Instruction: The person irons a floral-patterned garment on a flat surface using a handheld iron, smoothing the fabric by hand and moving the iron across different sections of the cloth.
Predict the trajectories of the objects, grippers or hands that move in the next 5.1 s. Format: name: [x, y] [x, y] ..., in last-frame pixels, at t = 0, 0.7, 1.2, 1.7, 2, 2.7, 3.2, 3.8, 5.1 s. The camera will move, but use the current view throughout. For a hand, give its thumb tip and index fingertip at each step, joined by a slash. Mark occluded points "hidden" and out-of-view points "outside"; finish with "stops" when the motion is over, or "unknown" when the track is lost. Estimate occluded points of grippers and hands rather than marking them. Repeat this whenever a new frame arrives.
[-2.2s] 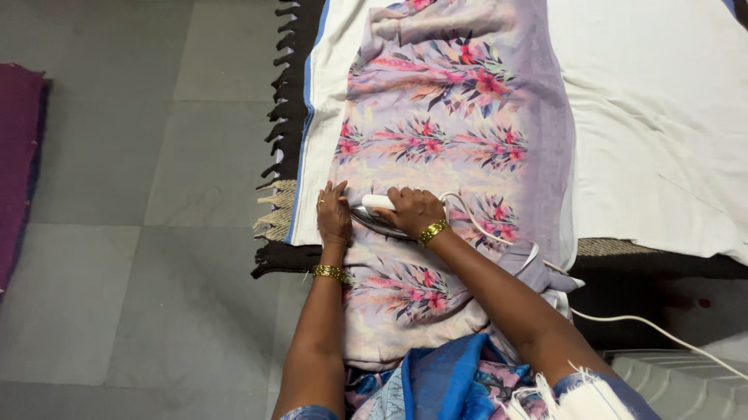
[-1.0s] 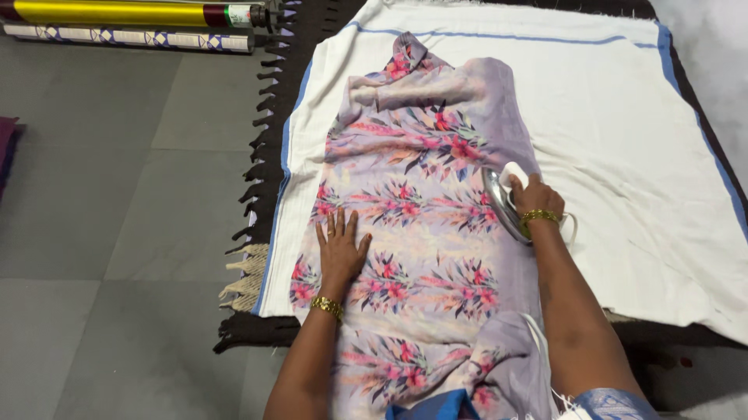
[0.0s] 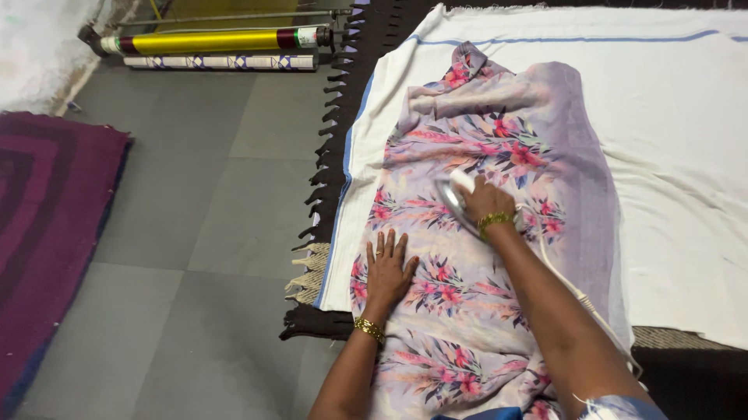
white and chrome clothes iron: [465, 204] [402, 197] [559, 224] [635, 271] [614, 269] [672, 276] [584, 235] [535, 292] [595, 279]
left hand: [417, 258]/[403, 233] [402, 254]/[383, 230] [388, 247]/[365, 228] [386, 243]/[365, 225] [389, 244]/[368, 225] [384, 242]/[363, 224] [384, 243]/[365, 225] [394, 252]/[380, 231] [389, 259]/[379, 239]
right hand: [458, 189]/[478, 188] [396, 188]/[417, 183] [559, 201]/[582, 210] [645, 252]/[668, 268] [617, 249]/[644, 256] [680, 251]/[703, 271] [586, 223]/[612, 227] [538, 285]/[560, 278] [601, 267]/[620, 270]

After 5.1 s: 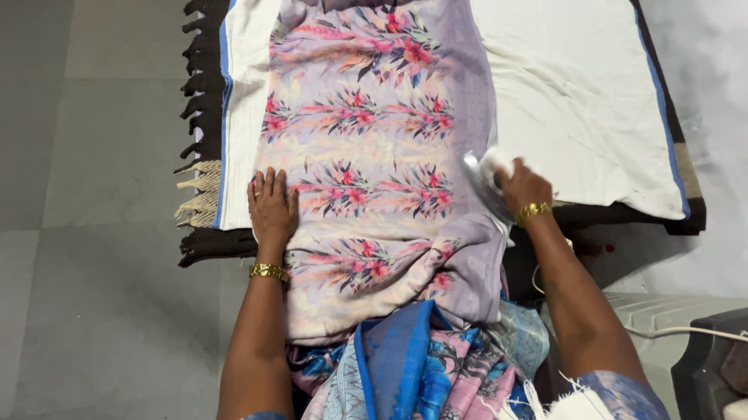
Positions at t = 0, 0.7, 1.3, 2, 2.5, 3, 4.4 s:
white and chrome clothes iron: [492, 183] [474, 141] [374, 149] [317, 198] [309, 174] [306, 114] [499, 131]
left hand: [295, 190]/[281, 171] [295, 196]/[281, 177] [295, 199]/[281, 180] [287, 207]/[267, 181] [285, 212]/[260, 187] [291, 210]/[271, 190] [292, 199]/[274, 182]
right hand: [496, 171]/[512, 171] [478, 122]/[494, 125] [374, 140]/[389, 128] [319, 192]/[333, 176] [313, 169]/[305, 146] [305, 108]/[297, 82] [506, 111]/[520, 92]

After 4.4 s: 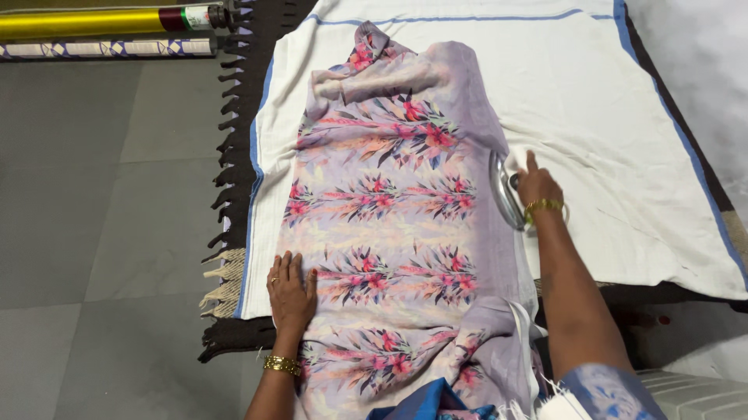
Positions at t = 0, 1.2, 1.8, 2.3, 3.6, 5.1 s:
white and chrome clothes iron: [514, 190] [519, 178] [442, 212] [390, 234] [329, 222] [592, 229]
left hand: [314, 270]/[297, 254] [316, 268]/[299, 252] [320, 273]/[303, 257] [321, 275]/[303, 259] [323, 276]/[298, 255] [307, 263]/[282, 254]
right hand: [519, 172]/[530, 153] [524, 163]/[538, 145] [448, 205]/[449, 178] [398, 229]/[392, 201] [332, 214]/[324, 188] [521, 246]/[550, 223]

